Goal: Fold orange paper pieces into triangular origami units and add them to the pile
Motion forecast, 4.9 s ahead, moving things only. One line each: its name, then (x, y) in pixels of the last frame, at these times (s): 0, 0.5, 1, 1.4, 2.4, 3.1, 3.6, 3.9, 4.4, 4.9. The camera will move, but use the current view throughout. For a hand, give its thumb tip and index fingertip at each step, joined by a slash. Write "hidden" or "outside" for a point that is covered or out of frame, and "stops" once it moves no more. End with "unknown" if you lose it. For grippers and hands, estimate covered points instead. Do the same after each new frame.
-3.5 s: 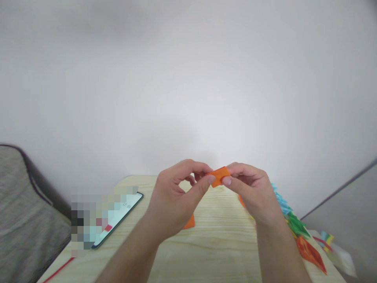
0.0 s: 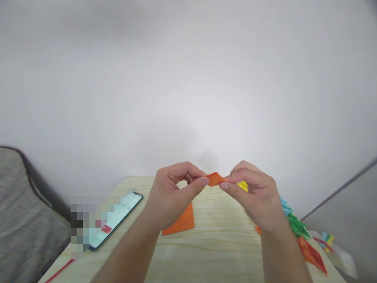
small folded orange paper: (215, 179) (218, 176) (219, 178) (220, 176) (220, 176) (216, 178) (214, 181) (207, 226) (207, 268) (207, 268)
left hand: (208, 180)/(206, 182) (209, 178)/(211, 173) (210, 179)/(212, 175) (209, 182)/(215, 175) (209, 183)/(213, 175) (211, 182)/(218, 178) (205, 185)/(213, 179) (200, 231)/(206, 221) (200, 273)/(206, 271) (200, 272)/(202, 274)
right hand: (222, 183)/(222, 185) (229, 176)/(226, 171) (225, 179)/(226, 172) (227, 175)/(226, 174) (227, 175)/(227, 171) (223, 184)/(225, 176) (224, 188)/(223, 180) (216, 231)/(213, 225) (216, 279)/(209, 273) (215, 278)/(211, 271)

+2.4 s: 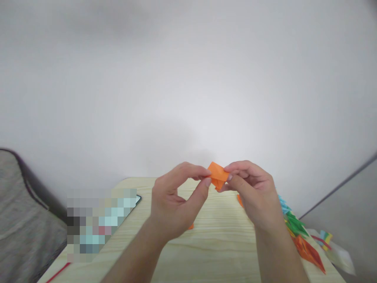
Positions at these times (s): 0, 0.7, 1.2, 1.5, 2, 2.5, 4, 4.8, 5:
small folded orange paper: (218, 176) (214, 178) (213, 181) (206, 226) (206, 269) (206, 268) outside stops
left hand: (207, 183)/(212, 175) (209, 182)/(216, 178) (203, 186)/(212, 179) (199, 231)/(205, 221) (199, 273)/(205, 271) (199, 273)/(201, 274) outside outside outside
right hand: (225, 175)/(225, 170) (221, 184)/(223, 176) (222, 188)/(221, 180) (214, 231)/(212, 225) (215, 280)/(208, 274) (214, 279)/(211, 272) outside outside outside

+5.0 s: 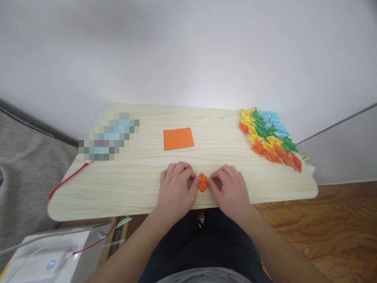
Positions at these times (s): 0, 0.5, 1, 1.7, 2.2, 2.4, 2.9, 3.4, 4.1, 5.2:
small folded orange paper: (203, 182) (202, 183) (201, 183) (203, 181) (208, 172) (208, 171) (205, 180) (205, 178) stops
left hand: (198, 179)/(195, 182) (195, 181)/(201, 180) (194, 182)/(200, 181) (198, 179)/(202, 178) (200, 170)/(199, 171) (200, 171)/(200, 170) (198, 182)/(201, 184) (200, 180)/(199, 181) (200, 178)/(202, 179) (200, 176)/(197, 179)
right hand: (209, 180)/(212, 182) (209, 180)/(204, 179) (207, 180)/(205, 180) (205, 180)/(208, 177) (207, 177)/(208, 173) (212, 175)/(209, 173) (211, 187)/(206, 185) (212, 180)/(212, 181) (210, 179)/(212, 180) (208, 174)/(210, 177)

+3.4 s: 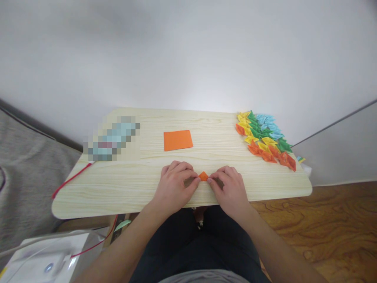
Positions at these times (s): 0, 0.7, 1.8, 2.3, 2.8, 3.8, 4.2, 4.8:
small folded orange paper: (203, 177) (203, 175) (202, 175) (202, 175) (205, 176) (204, 178) (203, 179) (205, 165)
left hand: (199, 179)/(198, 180) (199, 177)/(200, 178) (198, 176)/(196, 178) (198, 176)/(201, 175) (200, 176)/(201, 176) (200, 183)/(205, 176) (197, 188)/(205, 177) (203, 166)/(205, 167)
right hand: (210, 179)/(210, 180) (208, 179)/(210, 179) (206, 173)/(208, 177) (207, 174)/(209, 177) (213, 179)/(211, 180) (211, 192)/(210, 181) (208, 181)/(207, 177) (210, 167)/(206, 168)

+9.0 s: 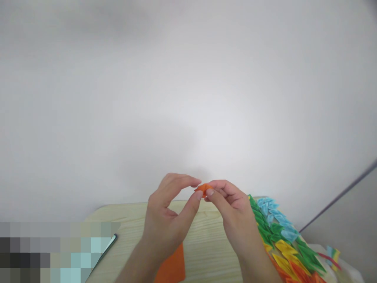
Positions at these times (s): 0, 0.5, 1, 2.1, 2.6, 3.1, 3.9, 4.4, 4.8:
small folded orange paper: (203, 189) (201, 194) (202, 200) (207, 191) (208, 195) (211, 192) (211, 188) (209, 188) (207, 187)
left hand: (196, 194)/(202, 186) (196, 195)/(201, 198) (197, 197)/(202, 202) (200, 193)/(206, 192) (201, 197)/(209, 197) (203, 191)/(208, 188) (207, 193)/(209, 186) (210, 194)/(209, 187) (208, 194)/(206, 191)
right hand: (208, 188)/(204, 187) (205, 197)/(201, 197) (206, 197)/(203, 200) (211, 195)/(209, 192) (209, 199)/(203, 196) (210, 195)/(208, 197) (209, 191)/(207, 198) (207, 194)/(201, 195) (208, 192)/(208, 192)

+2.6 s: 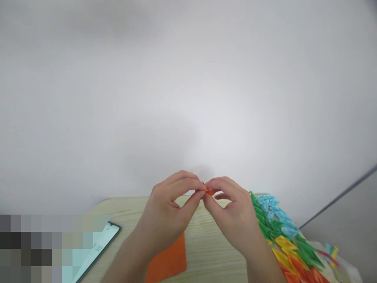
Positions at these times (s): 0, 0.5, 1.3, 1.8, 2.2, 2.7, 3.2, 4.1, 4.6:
small folded orange paper: (209, 191) (212, 188) (212, 184) (210, 184) (207, 183) (206, 188) (208, 189) (206, 189) (205, 194)
left hand: (201, 192)/(209, 193) (203, 187)/(209, 184) (208, 189)/(210, 182) (210, 190)/(210, 183) (208, 190)/(207, 187) (207, 192)/(206, 191) (206, 191)/(205, 194) (204, 189)/(204, 200) (204, 188)/(203, 200)
right hand: (209, 195)/(203, 192) (210, 191)/(208, 193) (209, 187)/(207, 194) (207, 190)/(202, 191) (208, 188)/(209, 189) (212, 186)/(213, 187) (211, 189)/(209, 191) (211, 188)/(211, 186) (208, 187)/(206, 199)

